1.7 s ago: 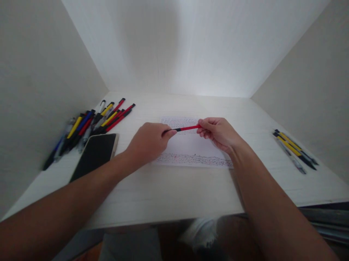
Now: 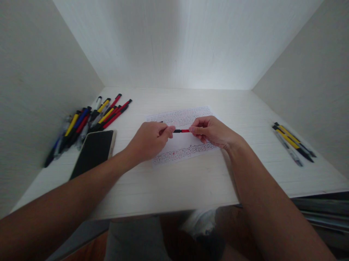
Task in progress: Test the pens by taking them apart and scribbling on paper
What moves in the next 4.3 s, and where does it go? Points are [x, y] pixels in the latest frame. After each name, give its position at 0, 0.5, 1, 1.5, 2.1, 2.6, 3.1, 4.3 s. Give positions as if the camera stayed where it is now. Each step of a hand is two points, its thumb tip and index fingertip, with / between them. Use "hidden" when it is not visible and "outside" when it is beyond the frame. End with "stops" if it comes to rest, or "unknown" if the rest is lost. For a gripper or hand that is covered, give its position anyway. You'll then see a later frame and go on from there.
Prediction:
red pen barrel: [188, 130] [192, 128] [206, 116] [209, 112] [207, 118] [185, 102] stops
black pen grip section: [176, 131] [176, 130] [165, 125] [163, 126] [167, 127] [175, 125] [165, 122] [167, 141]
thin ink refill: hidden hidden [181, 122] [178, 126] [180, 124] [189, 119] [200, 113] [210, 109]
left hand: [174, 129]/[171, 139] [173, 124]/[170, 142] [163, 127]/[162, 127] [161, 127]/[157, 128] [164, 127]/[161, 134] [170, 129]/[170, 133] [164, 126]/[161, 128] [203, 183]/[196, 152]
right hand: [188, 130]/[195, 135] [188, 129]/[191, 130] [201, 118]/[203, 113] [208, 111]/[212, 105] [208, 112]/[212, 109] [191, 118]/[192, 117] [199, 109]/[197, 112] [200, 110]/[203, 113]

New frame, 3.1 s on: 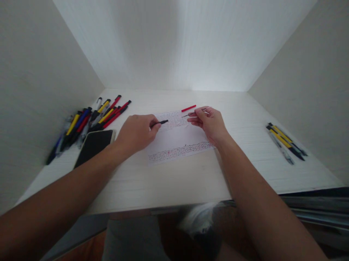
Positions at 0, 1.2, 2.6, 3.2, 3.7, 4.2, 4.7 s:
black pen grip section: [162, 122] [166, 141] stops
thin ink refill: [195, 113] [205, 109] [194, 133] stops
scribbled sheet of paper: [180, 135] [179, 134] [188, 146] stops
left hand: [161, 126]/[159, 127] [198, 179]/[192, 151] [204, 192]/[197, 165] stops
right hand: [194, 109]/[193, 112] [195, 110]/[198, 113] [183, 139]/[185, 138] stops

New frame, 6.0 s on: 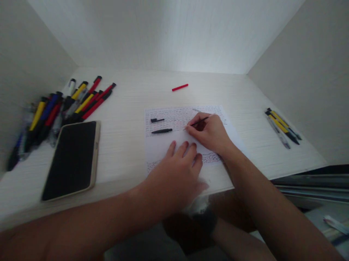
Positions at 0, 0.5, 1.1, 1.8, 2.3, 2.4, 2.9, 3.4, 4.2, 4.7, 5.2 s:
black pen grip section: [162, 131] [162, 131] [162, 131] [162, 131] [162, 131] [162, 131] [162, 131] hidden hidden [177, 127] [176, 128]
thin ink refill: [199, 121] [211, 119] [237, 145] [212, 157] [211, 157] [211, 157] [234, 146] [239, 142] [210, 106] [205, 108] [203, 114]
small metal spring: [196, 110] [196, 110] [196, 110] [196, 110] [196, 110] [196, 110] [196, 110] [196, 110] [199, 109] [191, 112] [187, 122]
left hand: [206, 182]/[200, 157] [215, 205]/[211, 181] [190, 161]/[193, 158] [194, 157]/[192, 157] [194, 158]/[191, 158] [195, 158]/[192, 158] [162, 115]/[161, 119] [173, 131]/[173, 129] [165, 133]/[168, 134] [175, 129]/[180, 127] [176, 132]/[180, 128]
right hand: [187, 127]/[190, 126] [196, 127]/[198, 125] [220, 151]/[223, 150] [201, 166]/[200, 166] [200, 165]/[199, 166] [200, 165]/[199, 166] [218, 148]/[216, 146] [226, 137]/[228, 138] [203, 109]/[202, 108] [195, 115]/[193, 112] [195, 124]/[192, 120]

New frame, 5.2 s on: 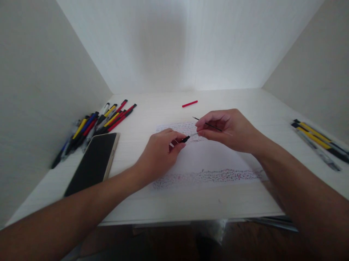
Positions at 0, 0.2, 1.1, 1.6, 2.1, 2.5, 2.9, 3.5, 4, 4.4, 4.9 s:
black pen grip section: [184, 140] [184, 141] [186, 139] [187, 140] [195, 143] [193, 145] [193, 146] [193, 144] [193, 144] [190, 142] [174, 142]
thin ink refill: [208, 125] [207, 125] [207, 122] [209, 121] [207, 123] [203, 128] [199, 133] [199, 129] [201, 127] [200, 127] [184, 133]
left hand: [182, 143]/[187, 140] [182, 144]/[188, 140] [185, 143]/[189, 138] [186, 146]/[192, 139] [194, 151]/[195, 142] [194, 149]/[198, 147] [196, 152]/[199, 146] [194, 149]/[196, 143] [195, 153]/[199, 135] [192, 149]/[193, 138] [178, 141]/[178, 139]
right hand: [200, 134]/[198, 131] [199, 134]/[197, 131] [208, 113]/[197, 126] [207, 114]/[198, 128] [201, 121]/[194, 132] [201, 119]/[198, 116] [198, 126]/[190, 121] [197, 136]/[189, 117] [197, 135]/[192, 113] [194, 134]/[191, 112] [211, 137]/[206, 135]

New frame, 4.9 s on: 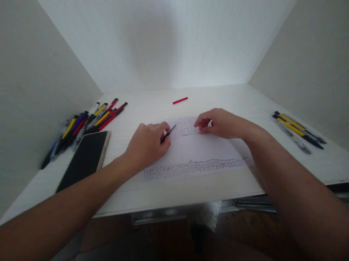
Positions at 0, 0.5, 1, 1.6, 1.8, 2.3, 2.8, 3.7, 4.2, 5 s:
red pen barrel: [181, 100] [181, 100] [181, 100] [181, 100] [181, 100] [181, 100] [181, 100] [182, 103] [183, 107] [180, 112]
black pen grip section: [165, 137] hidden hidden hidden hidden hidden hidden hidden [161, 144] [161, 145]
left hand: [168, 136]/[169, 134] [180, 135]/[182, 135] [179, 134]/[182, 136] [179, 124]/[181, 125] [182, 126]/[183, 127] [182, 126]/[184, 127] [183, 127]/[185, 130] [172, 118]/[173, 121] [166, 111]/[167, 116] [168, 114]/[168, 117]
right hand: [200, 131]/[195, 129] [199, 129]/[197, 132] [197, 121]/[190, 122] [187, 126]/[185, 126] [187, 128]/[185, 127] [187, 127]/[189, 122] [185, 129]/[188, 123] [185, 101]/[183, 103] [184, 109]/[177, 108] [181, 113]/[180, 114]

